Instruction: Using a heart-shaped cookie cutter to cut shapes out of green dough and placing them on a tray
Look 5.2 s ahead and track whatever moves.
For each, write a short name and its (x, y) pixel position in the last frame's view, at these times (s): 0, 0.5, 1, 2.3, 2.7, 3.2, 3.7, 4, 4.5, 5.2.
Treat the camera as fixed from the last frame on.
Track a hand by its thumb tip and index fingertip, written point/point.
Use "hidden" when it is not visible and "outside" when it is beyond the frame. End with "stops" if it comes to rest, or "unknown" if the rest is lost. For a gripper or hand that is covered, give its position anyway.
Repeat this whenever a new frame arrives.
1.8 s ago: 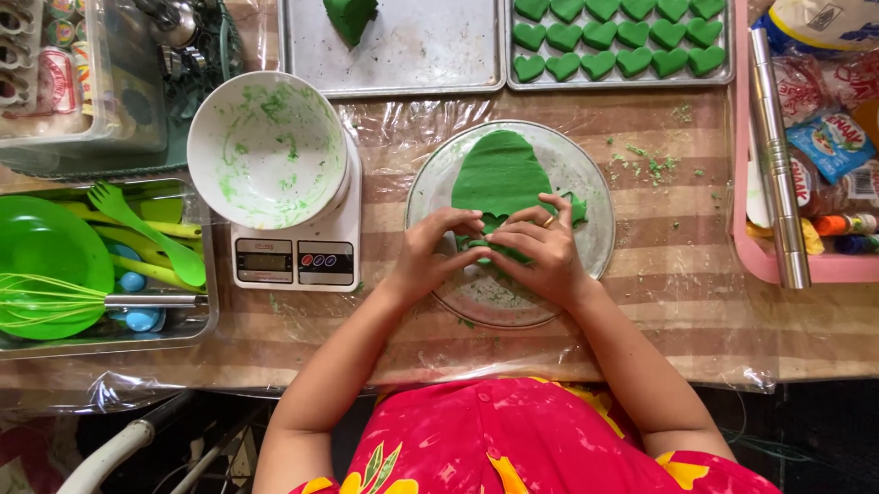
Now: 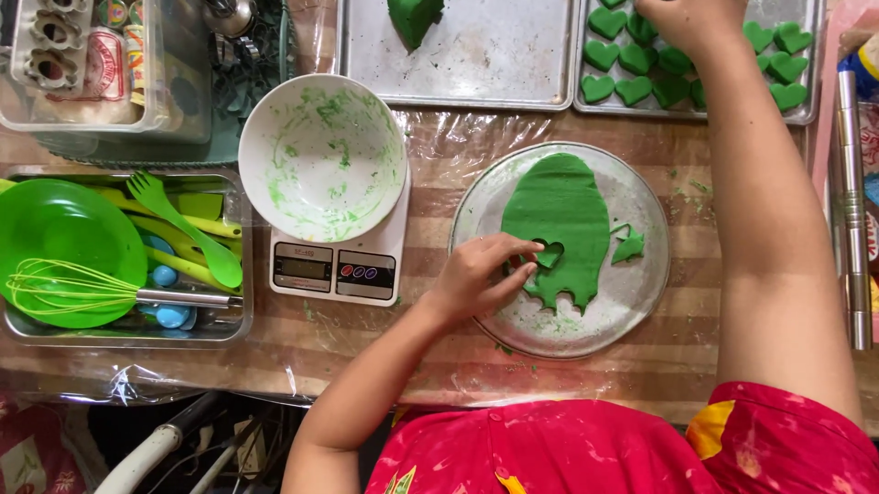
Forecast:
heart-shaped metal cookie cutter: (548, 254) (550, 255) (549, 256) (554, 275) stops
left hand: (533, 266)/(539, 250) (531, 259)/(537, 245) (531, 257)/(536, 247) (547, 288)/(538, 276) (547, 289)/(545, 271) (547, 289)/(538, 276) (537, 275)/(538, 273) (544, 280)/(546, 268) stops

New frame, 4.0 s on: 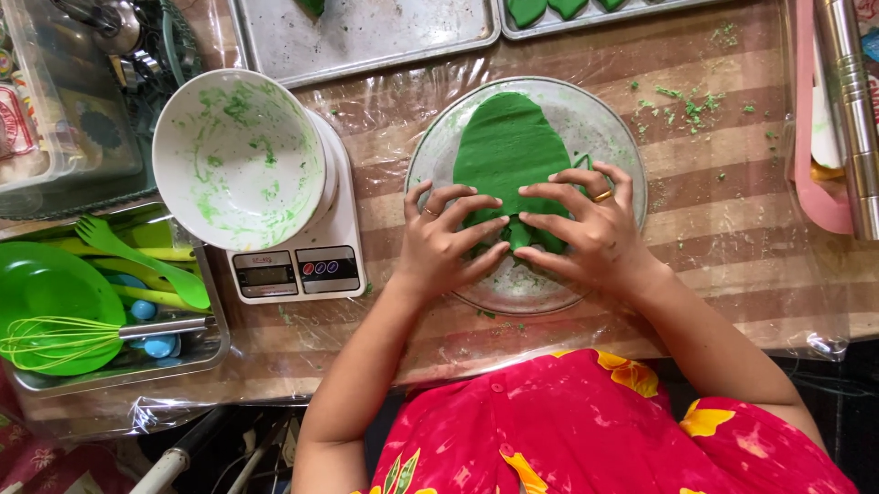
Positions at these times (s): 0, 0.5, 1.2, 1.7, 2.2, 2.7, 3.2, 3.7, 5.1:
left hand: (504, 239)/(504, 226) (508, 240)/(505, 224) (507, 237)/(505, 230) (507, 238)/(503, 244) (510, 237)/(503, 243) (511, 238)/(507, 240) (506, 238)/(509, 235) (509, 240)/(503, 245) (509, 240)/(508, 221)
right hand: (517, 242)/(525, 219) (517, 242)/(526, 220) (531, 234)/(534, 228) (536, 227)/(542, 224) (536, 226)/(540, 224) (532, 225)/(541, 222) (517, 244)/(522, 217) (512, 242)/(517, 214) (521, 243)/(511, 214)

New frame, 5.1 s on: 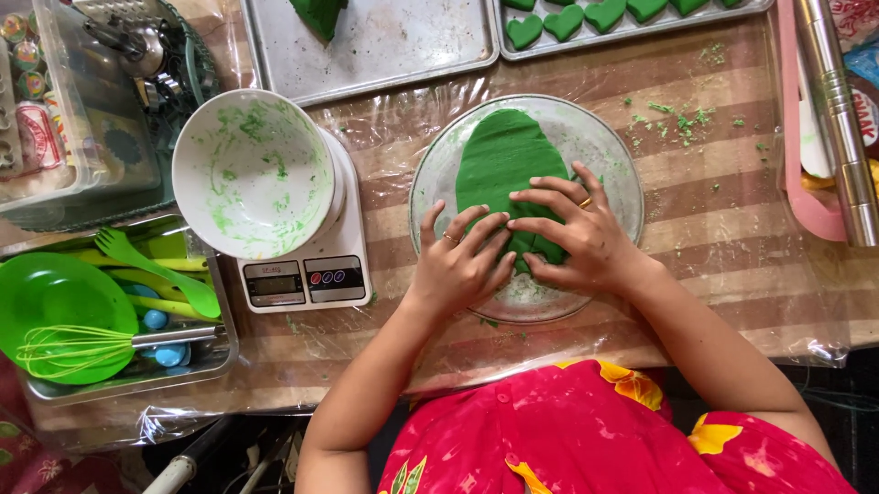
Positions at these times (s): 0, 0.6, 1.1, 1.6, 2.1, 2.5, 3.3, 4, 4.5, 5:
right hand: (521, 253)/(512, 225) (527, 244)/(511, 211) (530, 240)/(511, 209) (532, 236)/(514, 206) (532, 235)/(513, 206) (532, 233)/(514, 205) (533, 234)/(519, 217) (521, 243)/(515, 230) (519, 242)/(514, 229) (514, 245)/(513, 227)

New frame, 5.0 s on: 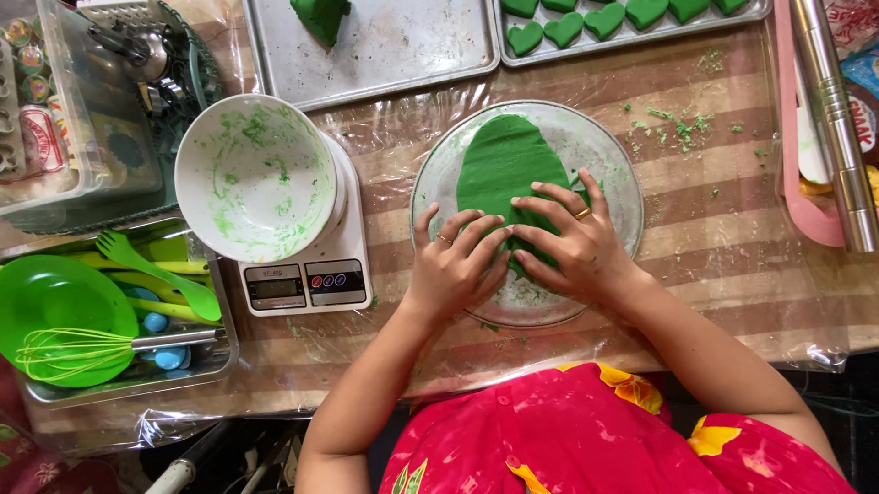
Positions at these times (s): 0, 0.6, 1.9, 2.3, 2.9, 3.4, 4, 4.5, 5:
heart-shaped metal cookie cutter: (518, 247) (518, 247) (517, 249) (518, 253) (520, 252) (521, 244) (499, 268) stops
left hand: (504, 250)/(507, 233) (503, 249)/(507, 234) (503, 245)/(514, 206) (502, 246)/(514, 207) (522, 271)/(518, 229) (512, 258)/(512, 240) (520, 272)/(515, 231) (519, 275)/(524, 237) (522, 279)/(528, 237)
right hand: (515, 249)/(514, 231) (514, 240)/(515, 225) (523, 251)/(519, 234) (531, 244)/(517, 232) (532, 255)/(529, 250) (527, 252)/(529, 235) (515, 266)/(515, 258) (513, 280)/(517, 266) (523, 266)/(519, 268)

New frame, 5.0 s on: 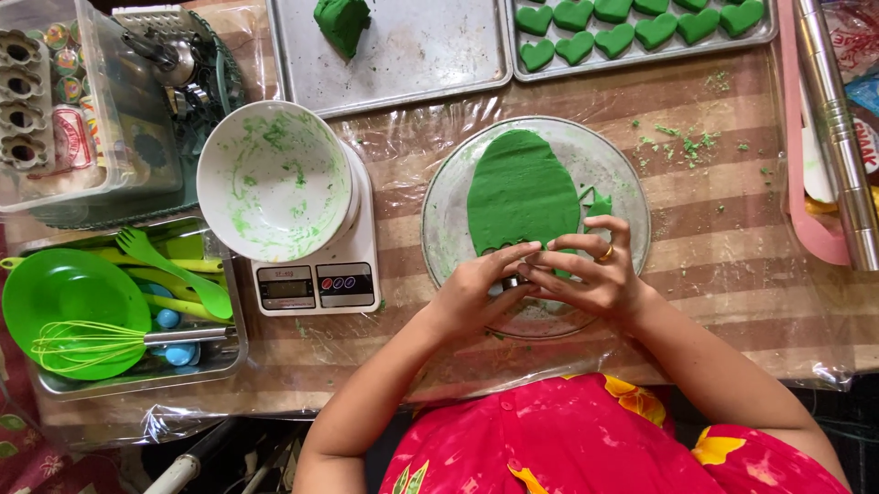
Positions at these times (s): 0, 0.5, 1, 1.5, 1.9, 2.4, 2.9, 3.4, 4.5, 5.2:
heart-shaped metal cookie cutter: (511, 280) (512, 286) (510, 284) (513, 284) (541, 290) (539, 243) stops
green dough heart: hidden hidden hidden (516, 281) (529, 274) (487, 229) (523, 268) stops
left hand: (531, 287)/(537, 245) (531, 296)/(541, 243) (526, 294)/(539, 243) (522, 295)/(542, 248) (522, 292)/(534, 235) (489, 239)/(491, 208) (522, 275)/(517, 228) (522, 274)/(520, 236) stops
right hand: (532, 273)/(528, 275) (531, 286)/(530, 286) (525, 285)/(525, 281) (529, 294)/(523, 291) (538, 299)/(538, 278) (526, 254)/(539, 219) (523, 283)/(531, 257) (526, 283)/(533, 263) (538, 281)/(542, 277) (540, 274)/(543, 274)

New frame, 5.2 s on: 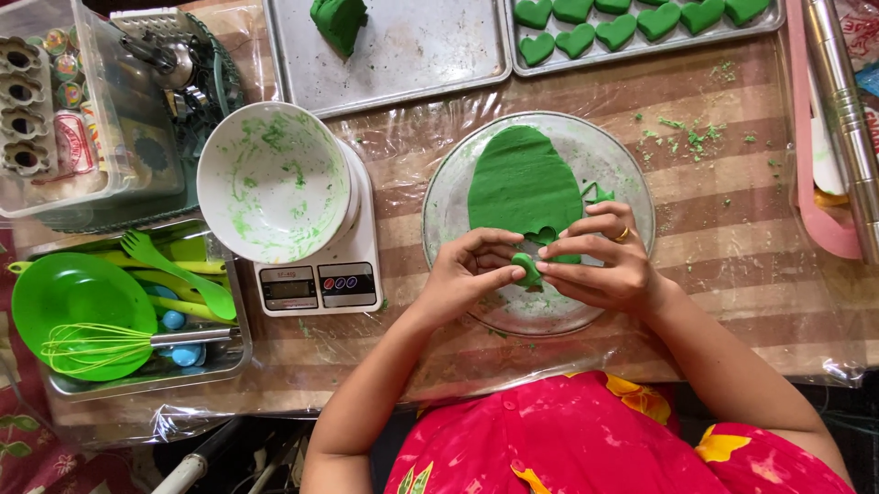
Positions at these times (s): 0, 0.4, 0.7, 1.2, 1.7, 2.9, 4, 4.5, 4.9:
right hand: (541, 273)/(544, 273) (542, 271)/(544, 274) (542, 274)/(546, 270) (542, 273)/(547, 276) (542, 275)/(545, 275) (540, 263)/(544, 260) (527, 275)/(535, 252) (530, 274)/(538, 251) (537, 273)/(543, 252)

